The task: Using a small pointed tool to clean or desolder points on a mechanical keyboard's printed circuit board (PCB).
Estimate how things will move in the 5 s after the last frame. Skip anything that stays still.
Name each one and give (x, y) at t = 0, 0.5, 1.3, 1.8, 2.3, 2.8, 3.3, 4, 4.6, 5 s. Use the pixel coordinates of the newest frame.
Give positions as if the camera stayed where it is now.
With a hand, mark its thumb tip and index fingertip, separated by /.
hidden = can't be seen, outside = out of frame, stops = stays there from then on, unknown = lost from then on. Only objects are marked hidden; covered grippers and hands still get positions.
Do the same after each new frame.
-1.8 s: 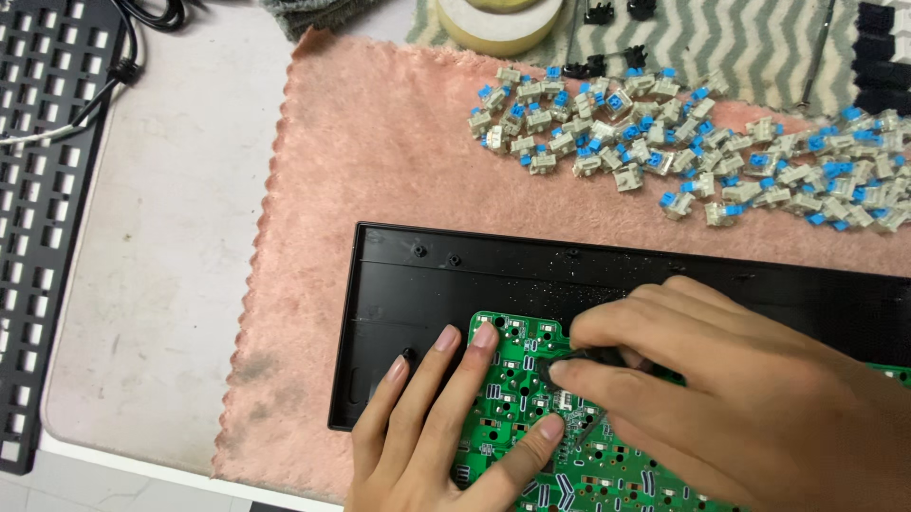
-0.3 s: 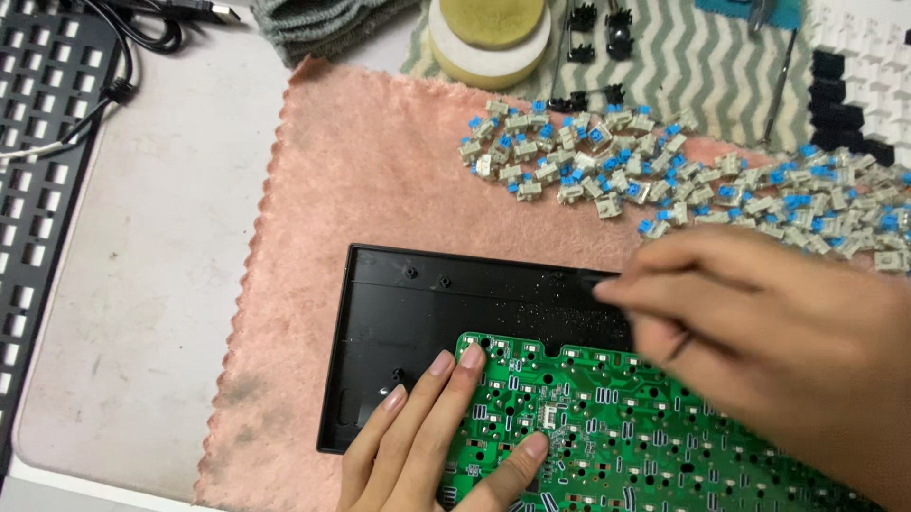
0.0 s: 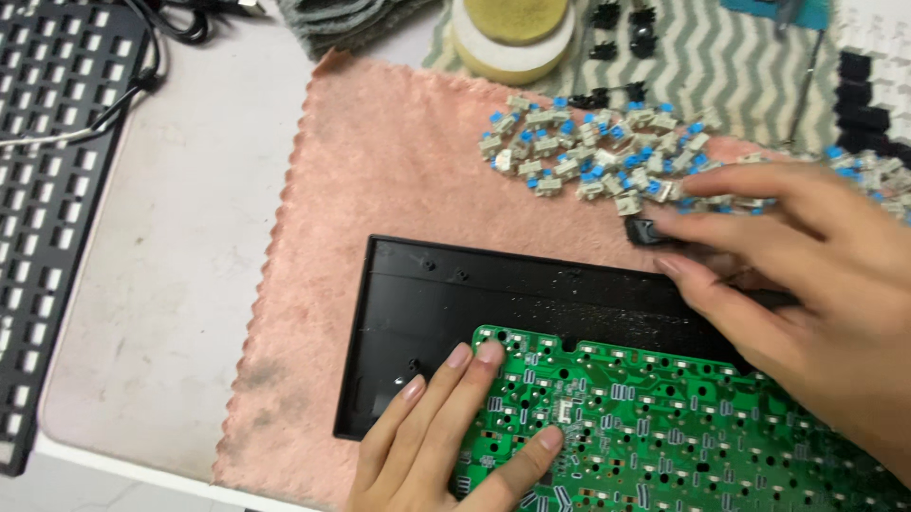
silver precision screwdriver: (717, 362) (737, 385) (736, 478) (713, 462) (669, 462) (666, 470) (675, 455) (692, 444) (659, 404) (636, 376)
green keyboard circuit board: (705, 441) (681, 442) (686, 448) (680, 447) (684, 446) (679, 444) (674, 440) (670, 437) (671, 451) (713, 476)
left hand: (545, 425)/(558, 417) (533, 430)/(556, 420) (525, 441)/(539, 440) (521, 481)/(538, 488) (547, 495)/(544, 451) (545, 495)/(547, 448) (546, 492)/(548, 455) (547, 486)/(547, 456) (541, 504)/(539, 471) outside/(546, 480)
right hand: (679, 251)/(666, 215) (740, 419)/(715, 417) (663, 464)/(721, 463) (637, 439)/(658, 438) (594, 446)/(608, 427) (623, 472)/(603, 420) (597, 430)/(617, 411) (603, 419)/(635, 426) unknown

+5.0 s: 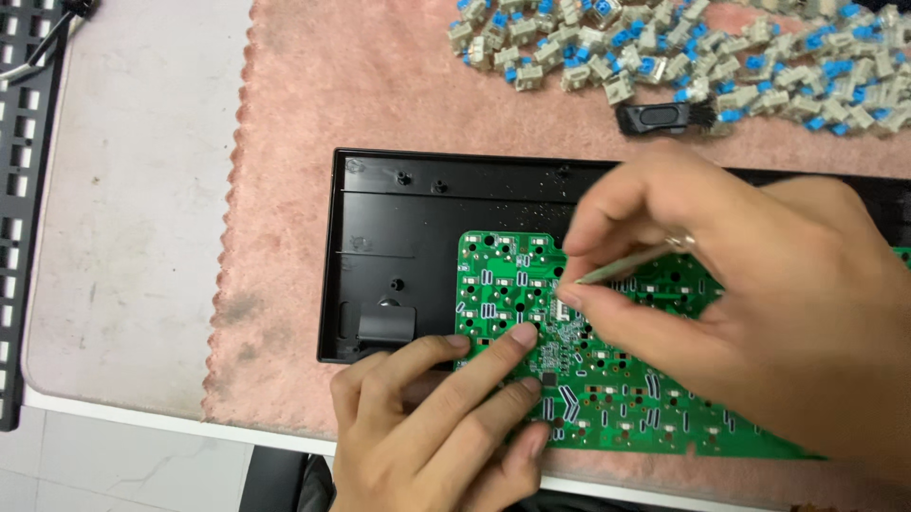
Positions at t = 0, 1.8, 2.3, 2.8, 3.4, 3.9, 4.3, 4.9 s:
silver precision screwdriver: (626, 263) hidden hidden (656, 342) (617, 318) (649, 351) (642, 335) (647, 356)
green keyboard circuit board: (712, 353) (688, 374) (687, 372) (691, 374) (702, 391) (697, 385) (701, 390) (694, 393)
left hand: (541, 414)/(533, 379) (537, 430)/(526, 398) (537, 427)/(526, 394) (542, 432)/(530, 398) (540, 438)/(527, 407) stops

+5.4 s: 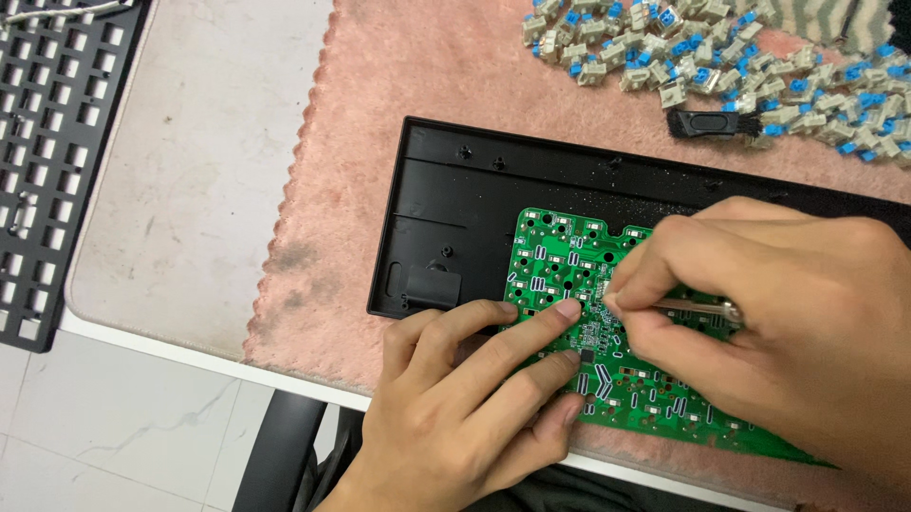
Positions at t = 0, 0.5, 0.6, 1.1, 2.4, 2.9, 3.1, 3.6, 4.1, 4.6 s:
small black cleaning brush: (713, 124) (713, 124) (713, 124) (713, 124) hidden hidden (699, 79) (729, 126) (730, 112) (700, 94)
silver precision screwdriver: (676, 304) (676, 313) (682, 313) (817, 253) hidden hidden hidden hidden hidden hidden
green keyboard circuit board: (743, 348) (737, 347) (737, 346) (758, 339) (807, 344) (806, 343) (806, 342) (820, 348) (910, 391) outside
left hand: (579, 387)/(569, 359) (580, 388)/(571, 359) (579, 387)/(570, 359) (619, 425)/(574, 352) (616, 411)/(600, 361) (610, 413)/(602, 359) (615, 417)/(600, 366) (602, 430)/(576, 370) (579, 392)/(562, 313) (575, 382)/(561, 305)
right hand: (628, 293)/(632, 312) (621, 301)/(629, 317) (620, 308)/(633, 319) (701, 243)/(741, 238) (697, 272)/(639, 249) (695, 230)/(655, 178) (751, 139)/(654, 94) (782, 110)/(701, 34) (815, 62)/outside (696, 262)/(642, 265)

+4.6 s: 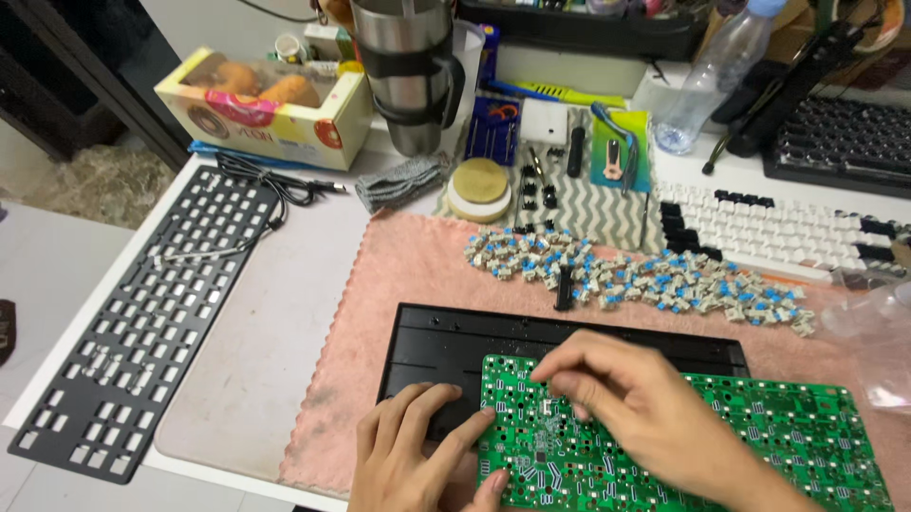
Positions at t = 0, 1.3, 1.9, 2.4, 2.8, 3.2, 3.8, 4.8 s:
silver precision screwdriver: hidden (571, 395) (562, 416) (567, 379) (567, 382) (562, 386) (543, 401) (548, 428)
green keyboard circuit board: (675, 448) (648, 419) (607, 393) (586, 382) (586, 381) (584, 381) (593, 395) (577, 386)
left hand: (505, 465)/(490, 413) (469, 430)/(486, 404) (470, 417)/(484, 409) (470, 423)/(481, 396) (472, 411)/(490, 398) (477, 406)/(490, 400) (492, 451)/(501, 433) (499, 431)/(485, 422)
right hand: (553, 380)/(531, 385) (525, 403)/(549, 395) (512, 418)/(547, 411) (527, 385)/(547, 377) (523, 395)/(543, 385) (528, 392)/(553, 387) (506, 386)/(545, 396) (512, 418)/(558, 411)

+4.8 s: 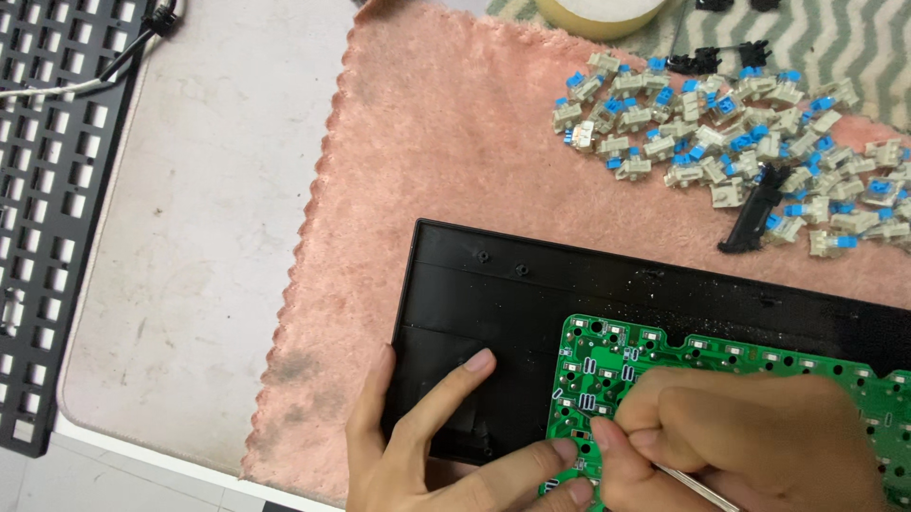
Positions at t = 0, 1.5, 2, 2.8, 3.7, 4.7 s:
silver precision screwdriver: (683, 479) (686, 484) (762, 479) (743, 475) (729, 485) (720, 479)
green keyboard circuit board: (776, 441) (768, 444) (832, 487) (839, 500) (833, 504) (813, 486)
left hand: (589, 466)/(567, 451) (580, 468)/(565, 456) (587, 475)/(612, 486) outside/(617, 500) outside/(616, 499) outside/(617, 500)
right hand: (606, 424)/(714, 463) (598, 420)/(703, 468) (654, 446)/(701, 458) (644, 435)/(669, 462) (622, 427)/(646, 470) (617, 427)/(654, 471)

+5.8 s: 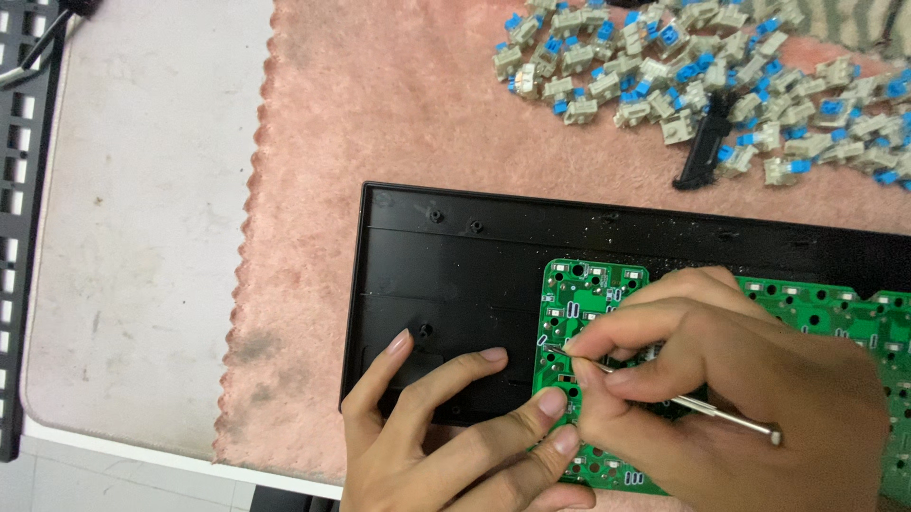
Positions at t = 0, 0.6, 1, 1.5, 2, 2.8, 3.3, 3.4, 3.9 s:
silver precision screwdriver: (675, 398) (745, 400) (701, 466) (737, 427) (677, 457) (689, 424) (659, 454) (659, 454) (655, 462)
green keyboard circuit board: (762, 398) (787, 407) (792, 402) (815, 407) (812, 390) (765, 388) (756, 383) stops
left hand: (587, 496)/(577, 435) (590, 498)/(573, 439) (558, 435)/(583, 437) (520, 482)/(548, 389) (587, 442)/(596, 287) (595, 494)/(582, 293) (582, 427)/(576, 293) (574, 417)/(577, 292) (585, 433)/(581, 298)
right hand: (587, 364)/(613, 399) (648, 389)/(666, 387) (602, 399)/(681, 468) (645, 401)/(687, 396) (611, 407)/(677, 461) (636, 404)/(677, 411) (611, 388)/(655, 452) (606, 389)/(663, 454) (591, 395)/(660, 472)

